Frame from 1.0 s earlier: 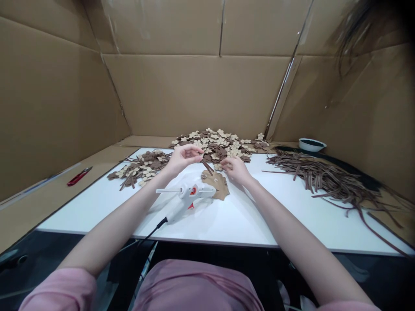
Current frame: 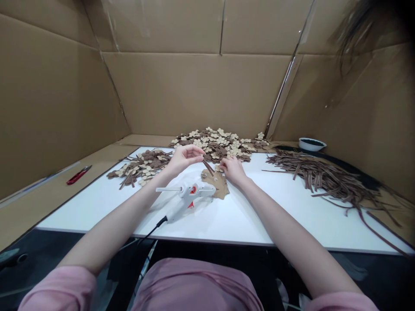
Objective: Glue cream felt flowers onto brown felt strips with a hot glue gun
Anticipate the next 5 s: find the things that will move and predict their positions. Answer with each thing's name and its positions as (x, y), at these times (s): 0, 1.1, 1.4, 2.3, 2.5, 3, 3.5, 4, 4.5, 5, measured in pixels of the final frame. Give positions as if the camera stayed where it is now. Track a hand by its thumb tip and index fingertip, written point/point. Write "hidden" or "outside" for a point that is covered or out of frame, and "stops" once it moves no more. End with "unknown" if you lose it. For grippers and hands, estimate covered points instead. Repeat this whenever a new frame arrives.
folded brown felt strip: (208, 166) (208, 167) (208, 167) (213, 176) (213, 175) (213, 176) (208, 174) stops
left hand: (205, 160)/(204, 155) (205, 160)/(203, 155) (205, 160)/(203, 156) (213, 170)/(213, 162) (213, 168)/(211, 165) (214, 171)/(214, 168) (210, 167)/(210, 166) (206, 167)/(207, 163) (206, 169)/(209, 166) (207, 171)/(209, 169)
right hand: (222, 166)/(221, 168) (225, 166)/(222, 168) (228, 161)/(226, 162) (220, 160)/(218, 161) (221, 159)/(218, 161) (220, 159)/(218, 161) (223, 157)/(223, 158) (220, 161)/(219, 160) (214, 168)/(211, 163) (215, 163)/(212, 167)

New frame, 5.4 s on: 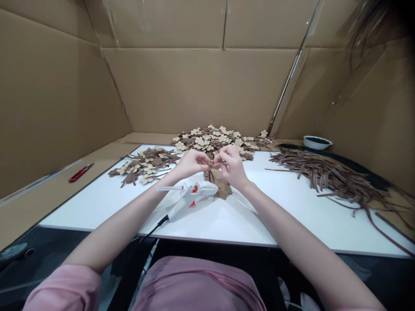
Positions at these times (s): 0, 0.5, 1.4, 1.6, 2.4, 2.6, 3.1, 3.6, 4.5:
folded brown felt strip: (211, 174) (209, 173) (208, 173) (207, 173) (206, 173) (207, 173) (208, 173) (206, 172) (207, 165)
left hand: (209, 169)/(211, 168) (209, 166)/(211, 165) (210, 168)/(210, 168) (209, 167)/(210, 167) (208, 166)/(211, 168) (208, 166)/(211, 168) (209, 167)/(211, 169) (207, 164)/(210, 166) (207, 159)/(210, 160)
right hand: (219, 161)/(217, 165) (222, 163)/(219, 166) (225, 163)/(221, 167) (222, 165)/(220, 165) (226, 168)/(225, 168) (224, 168)/(223, 168) (220, 165)/(223, 165) (221, 167)/(224, 167) (216, 166)/(217, 159)

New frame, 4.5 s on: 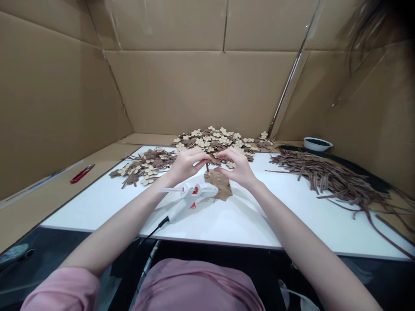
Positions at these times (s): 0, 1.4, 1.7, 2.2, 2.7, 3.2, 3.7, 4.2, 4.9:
left hand: (207, 160)/(211, 161) (208, 161)/(207, 160) (207, 161)/(205, 159) (204, 162)/(202, 159) (204, 163)/(201, 161) (205, 165)/(202, 164) (205, 161)/(201, 161) stops
right hand: (217, 168)/(217, 160) (219, 167)/(219, 164) (225, 164)/(223, 162) (230, 163)/(231, 163) (232, 147)/(232, 154) (215, 164)/(217, 173) (223, 165)/(226, 171) (226, 170)/(219, 168) (223, 159)/(221, 171)

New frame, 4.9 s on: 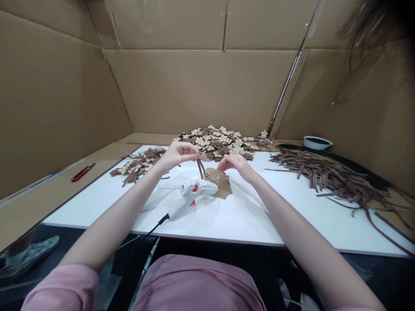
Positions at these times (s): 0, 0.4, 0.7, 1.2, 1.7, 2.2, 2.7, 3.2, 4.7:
folded brown felt strip: (200, 168) (200, 167) (201, 167) (200, 167) (201, 167) (201, 167) (201, 167) (204, 169) (211, 171)
left hand: (202, 159)/(199, 158) (202, 158)/(199, 157) (201, 158)/(199, 157) (202, 158)/(200, 157) (202, 158)/(200, 157) (202, 158)/(199, 157) (201, 158)/(199, 157) (205, 161)/(203, 160) (210, 160)/(212, 155)
right hand: (223, 157)/(221, 170) (218, 172)/(217, 157) (218, 171)/(217, 155) (219, 172)/(217, 153) (219, 166)/(216, 158) (218, 169)/(216, 163) (218, 168)/(218, 162) (217, 160)/(215, 157) (210, 168)/(211, 158)

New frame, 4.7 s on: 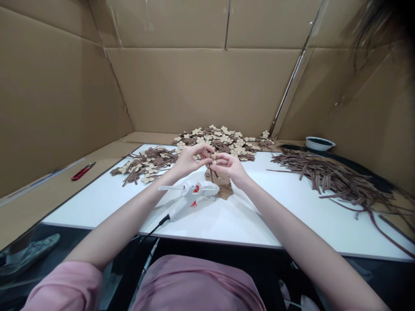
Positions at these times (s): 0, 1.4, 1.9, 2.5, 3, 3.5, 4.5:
folded brown felt strip: (213, 171) (217, 174) (217, 176) (216, 175) (216, 175) (216, 174) (221, 176)

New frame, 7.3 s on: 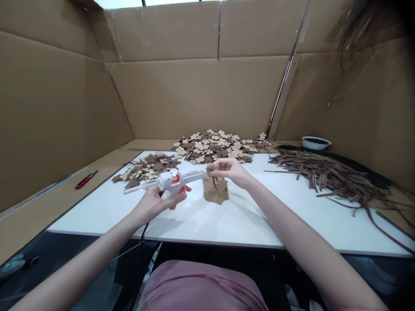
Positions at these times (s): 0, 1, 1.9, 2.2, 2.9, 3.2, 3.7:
white hot glue gun: (174, 182) (173, 183) (172, 184) (171, 184) (169, 185) (172, 185) (184, 191)
folded brown felt strip: (216, 181) (216, 181) (217, 182) (218, 182) (221, 182) (229, 183) (232, 183)
cream felt flower: (211, 168) (212, 169) (212, 169) (211, 170) (212, 167) (218, 170) (221, 170)
left hand: (187, 194)/(186, 192) (188, 195)/(181, 198) (187, 196)/(178, 201) (187, 196)/(178, 201) (184, 197)/(183, 198) (185, 198)/(182, 198) (190, 205)/(188, 203)
right hand: (212, 176)/(211, 170) (212, 176)/(212, 168) (213, 176)/(213, 168) (213, 176)/(212, 168) (214, 176)/(215, 171) (220, 178)/(220, 175) (224, 178)/(225, 176)

